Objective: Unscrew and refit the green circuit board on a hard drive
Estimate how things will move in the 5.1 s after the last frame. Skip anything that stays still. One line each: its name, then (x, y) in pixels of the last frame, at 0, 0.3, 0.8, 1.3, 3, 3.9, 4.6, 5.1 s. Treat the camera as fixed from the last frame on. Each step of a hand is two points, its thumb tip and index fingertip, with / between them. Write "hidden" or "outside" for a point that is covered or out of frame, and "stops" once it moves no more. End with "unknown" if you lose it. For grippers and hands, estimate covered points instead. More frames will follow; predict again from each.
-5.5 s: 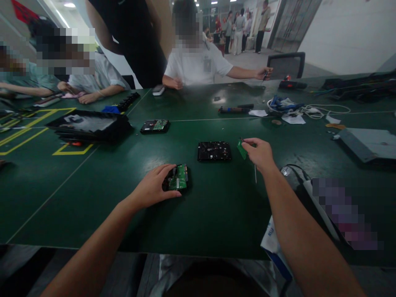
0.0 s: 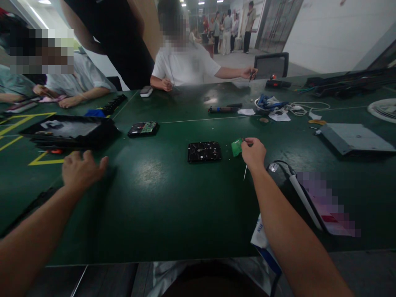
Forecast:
green circuit board: (237, 148) (236, 149) (234, 150) (233, 151) (240, 147) (245, 139) (244, 139) (223, 144)
yellow and black screwdriver: (246, 166) (248, 168) (248, 169) (248, 170) (252, 165) (252, 159) (251, 158) (243, 166)
left hand: (110, 158)/(91, 154) (185, 155)/(185, 150) (209, 159)/(210, 159) (211, 156)/(209, 158) (254, 196)/(253, 183) (237, 167)/(233, 159) (237, 166)/(231, 157) (207, 172)/(203, 155)
right hand: (246, 141)/(245, 139) (246, 145)/(244, 145) (244, 147)/(242, 147) (242, 148)/(241, 147) (246, 144)/(246, 144) (250, 140)/(251, 137) (249, 139)/(251, 137) (228, 143)/(231, 144)

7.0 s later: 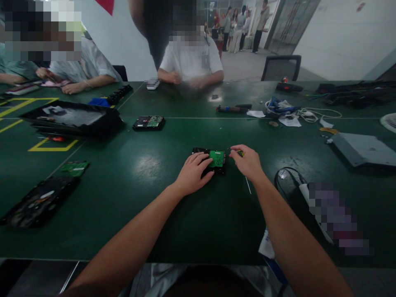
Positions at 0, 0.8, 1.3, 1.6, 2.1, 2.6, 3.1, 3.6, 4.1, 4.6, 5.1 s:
yellow and black screwdriver: (242, 157) (252, 176) hidden hidden hidden hidden hidden hidden hidden hidden hidden
left hand: (213, 173)/(214, 160) (218, 178)/(220, 164) (218, 179)/(220, 164) (221, 180)/(220, 161) (226, 184)/(226, 163) (227, 181)/(226, 164) (228, 172)/(226, 166) (226, 176)/(225, 169) (226, 176)/(224, 163) (215, 167)/(219, 160) (200, 149)/(199, 155)
right hand: (232, 151)/(230, 148) (243, 149)/(240, 147) (241, 152)/(238, 151) (239, 155)/(238, 153) (238, 156)/(236, 155) (235, 154)/(237, 153) (242, 149)/(240, 151) (237, 152)/(236, 151) stops

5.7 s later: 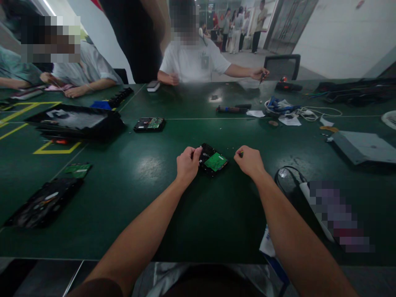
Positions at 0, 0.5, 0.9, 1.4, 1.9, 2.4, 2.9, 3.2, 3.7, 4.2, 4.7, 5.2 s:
black hard drive: (210, 159) (211, 159) (209, 159) (210, 158) (209, 158) (205, 159) (199, 153) (199, 153) (192, 149) (197, 152) (220, 171) (219, 163)
green circuit board: (216, 162) (216, 162) (217, 161) (217, 161) (217, 161) (212, 164) (203, 156) (204, 157) (190, 153) (191, 156) (210, 171) (212, 158)
left hand: (200, 147)/(198, 156) (202, 151)/(202, 153) (218, 168)/(215, 154) (219, 169)/(216, 155) (219, 170)/(215, 155) (210, 174)/(212, 157) (216, 165)/(210, 151) (213, 163)/(208, 155) (197, 155)/(190, 144) (200, 160)/(194, 146) (217, 184)/(221, 162) (212, 170)/(210, 154)
right hand: (237, 153)/(237, 154) (237, 153)/(236, 154) (237, 153)/(235, 152) (238, 152)/(236, 152) (237, 153)/(235, 153) (236, 154)/(235, 153) (236, 153)/(234, 153) (236, 154)/(234, 153) (236, 154)/(234, 153) (236, 153)/(234, 153) (246, 151)/(244, 150) (243, 153)/(243, 153)

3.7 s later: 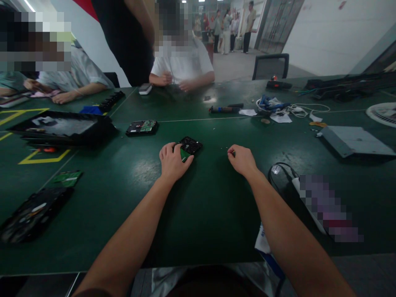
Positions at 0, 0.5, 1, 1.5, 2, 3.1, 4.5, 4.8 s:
black hard drive: (186, 151) (191, 153) (213, 171) (212, 163) (212, 162) (216, 168) stops
green circuit board: (183, 155) (184, 157) (204, 172) (205, 158) (205, 157) (211, 161) stops
left hand: (191, 156)/(183, 145) (193, 161)/(188, 147) (211, 184)/(215, 162) (206, 170)/(203, 155) (207, 169)/(204, 155) (206, 166)/(209, 157) (207, 169)/(209, 156) (207, 169)/(208, 156)
right hand: (229, 153)/(228, 152) (229, 153)/(228, 152) (239, 150)/(237, 149) (236, 152)/(237, 152) (234, 148)/(233, 149) (222, 158)/(220, 159) stops

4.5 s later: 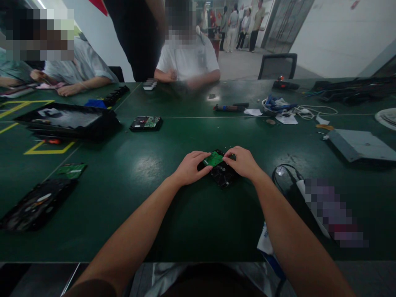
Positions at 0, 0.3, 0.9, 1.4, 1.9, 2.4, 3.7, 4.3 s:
yellow and black screwdriver: hidden hidden (244, 150) (249, 132) (247, 136) (248, 142) (244, 140) (246, 137)
right hand: (224, 157)/(225, 158) (224, 157)/(224, 158) (239, 145)/(237, 142) (243, 126)/(247, 120) (240, 130)/(243, 132) (240, 139)/(246, 131) (240, 141)/(251, 121) (242, 141)/(252, 122)

